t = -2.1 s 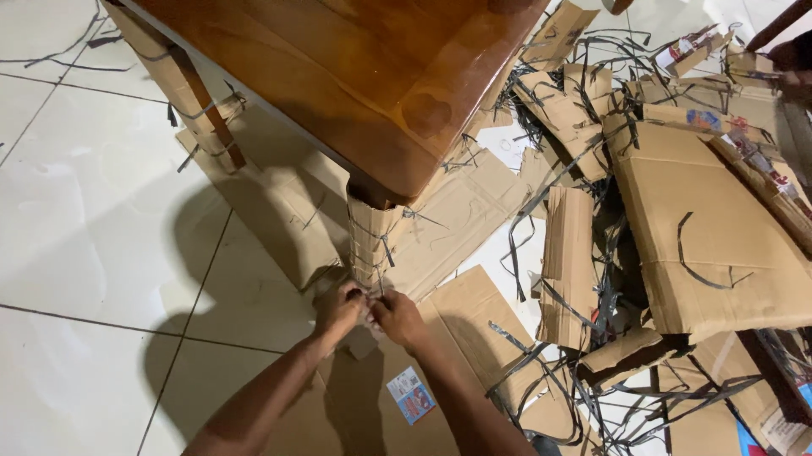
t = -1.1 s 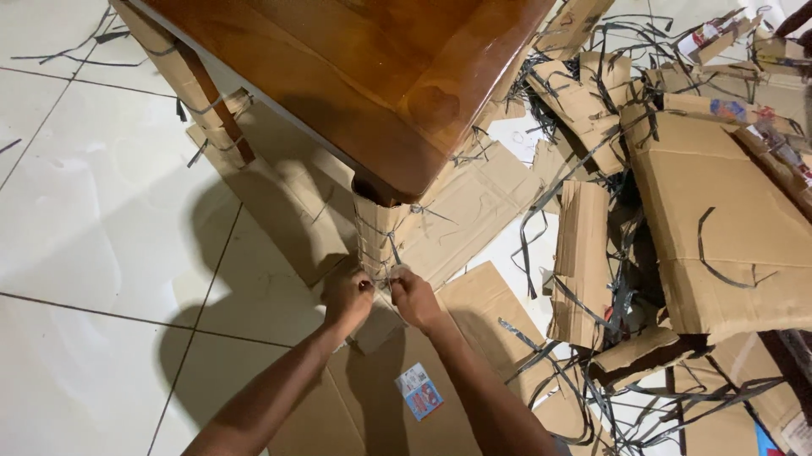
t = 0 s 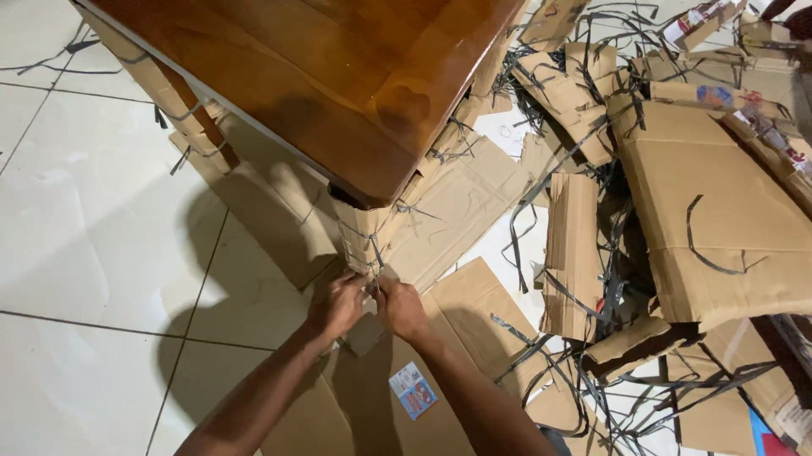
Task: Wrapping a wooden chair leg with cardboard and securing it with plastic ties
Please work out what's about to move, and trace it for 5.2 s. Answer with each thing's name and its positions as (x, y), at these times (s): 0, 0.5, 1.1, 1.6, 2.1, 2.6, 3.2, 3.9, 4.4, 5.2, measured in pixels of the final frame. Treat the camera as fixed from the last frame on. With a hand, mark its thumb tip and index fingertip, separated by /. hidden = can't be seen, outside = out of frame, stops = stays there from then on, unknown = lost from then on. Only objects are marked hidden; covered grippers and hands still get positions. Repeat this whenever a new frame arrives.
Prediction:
short black plastic tie: (372, 286) (375, 287) (375, 294) (383, 296) (382, 301) (386, 300) stops
left hand: (361, 292)/(369, 287) (366, 291)/(374, 281) (363, 298)/(366, 301) (367, 301)/(368, 306) (363, 308)/(370, 302) (376, 310)/(379, 308) (377, 301)/(378, 301) (374, 307)/(382, 300) stops
right hand: (376, 293)/(377, 297) (386, 290)/(378, 298) (384, 288)/(376, 294) (393, 296)/(388, 302) (394, 300)/(389, 300) (385, 302)/(385, 295) (379, 299)/(379, 295) (387, 295)/(384, 304) stops

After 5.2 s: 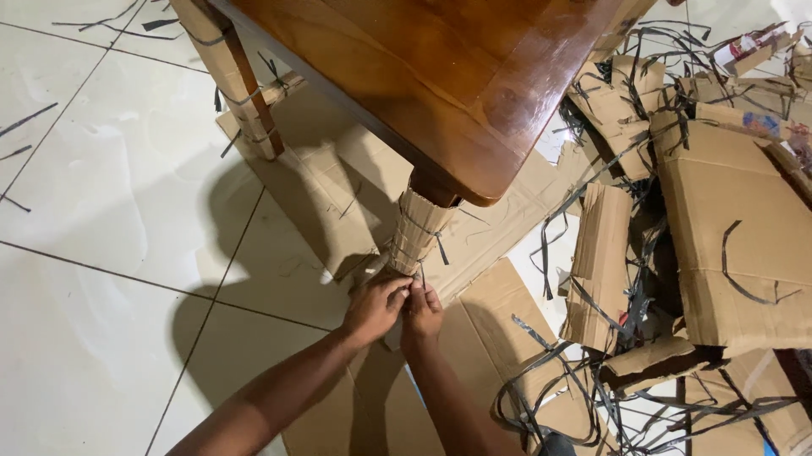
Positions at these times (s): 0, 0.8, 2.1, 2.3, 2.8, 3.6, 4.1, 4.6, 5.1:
short black plastic tie: (417, 280) (416, 281) (415, 282) (415, 284) (412, 286) (412, 282) (411, 279) (412, 279) (381, 253)
left hand: (403, 291)/(413, 281) (401, 309)/(416, 286) (403, 281)/(404, 283) (403, 280)/(403, 282) (404, 279)/(405, 281) (408, 279)/(407, 283) (412, 276)/(407, 280) (406, 277)/(403, 274) (371, 257)/(369, 248)
right hand: (414, 281)/(412, 285) (412, 274)/(410, 281) (413, 286)/(412, 287) (415, 293)/(420, 295) (411, 296)/(419, 297) (405, 295)/(406, 304) (407, 293)/(404, 305) (423, 285)/(423, 286) (377, 199)/(457, 163)

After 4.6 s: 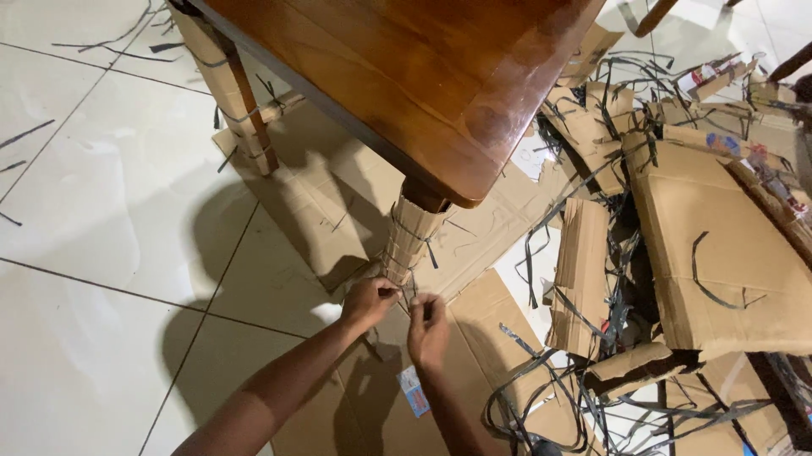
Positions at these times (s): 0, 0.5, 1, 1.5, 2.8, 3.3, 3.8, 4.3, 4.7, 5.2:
wooden chair with cardboard-wrapped legs: (425, 57) (425, 57) (397, 24) (393, 2) (374, 16) (360, 58) (494, 70) stops
short black plastic tie: (406, 294) (375, 269) hidden hidden hidden hidden hidden hidden hidden hidden
long folded cardboard sleeve: (581, 277) (581, 277) (581, 277) (581, 277) (581, 277) (581, 277) (581, 277) (589, 280) (581, 279) (556, 271)
left hand: (399, 292)/(397, 289) (365, 273)/(363, 264) (278, 167)/(259, 162) (245, 83)/(220, 87) (270, 221)/(237, 207) (264, 269)/(224, 258) (299, 345)/(302, 326) (450, 334)/(447, 322) (461, 351)/(463, 345) (472, 338)/(475, 332)
right hand: (416, 299)/(416, 300) (374, 215)/(449, 182) (387, 221)/(428, 197) (436, 244)/(397, 209) (476, 175)/(495, 155) (485, 175)/(508, 164) (459, 300)/(470, 278) (574, 342)/(571, 352) (571, 343)/(565, 350) (522, 345)/(520, 356)

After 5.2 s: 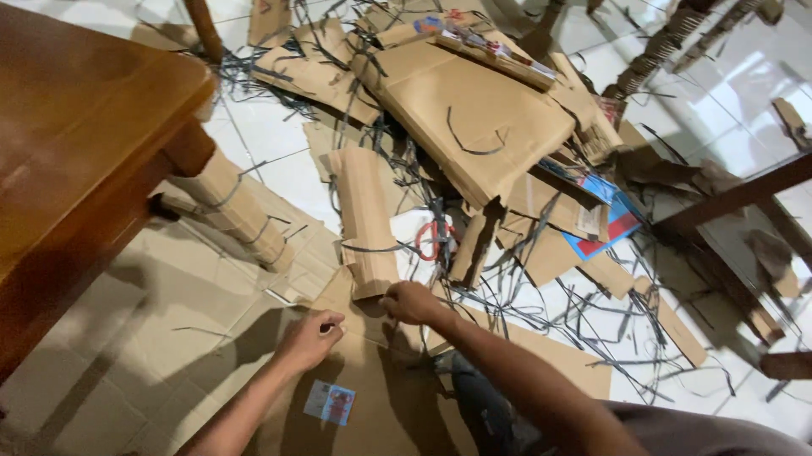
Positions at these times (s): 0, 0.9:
long black plastic strap: (400, 317) (472, 299)
left hand: (341, 328)/(343, 319) (412, 304)/(412, 299)
right hand: (381, 300)/(388, 308) (546, 254)/(548, 248)

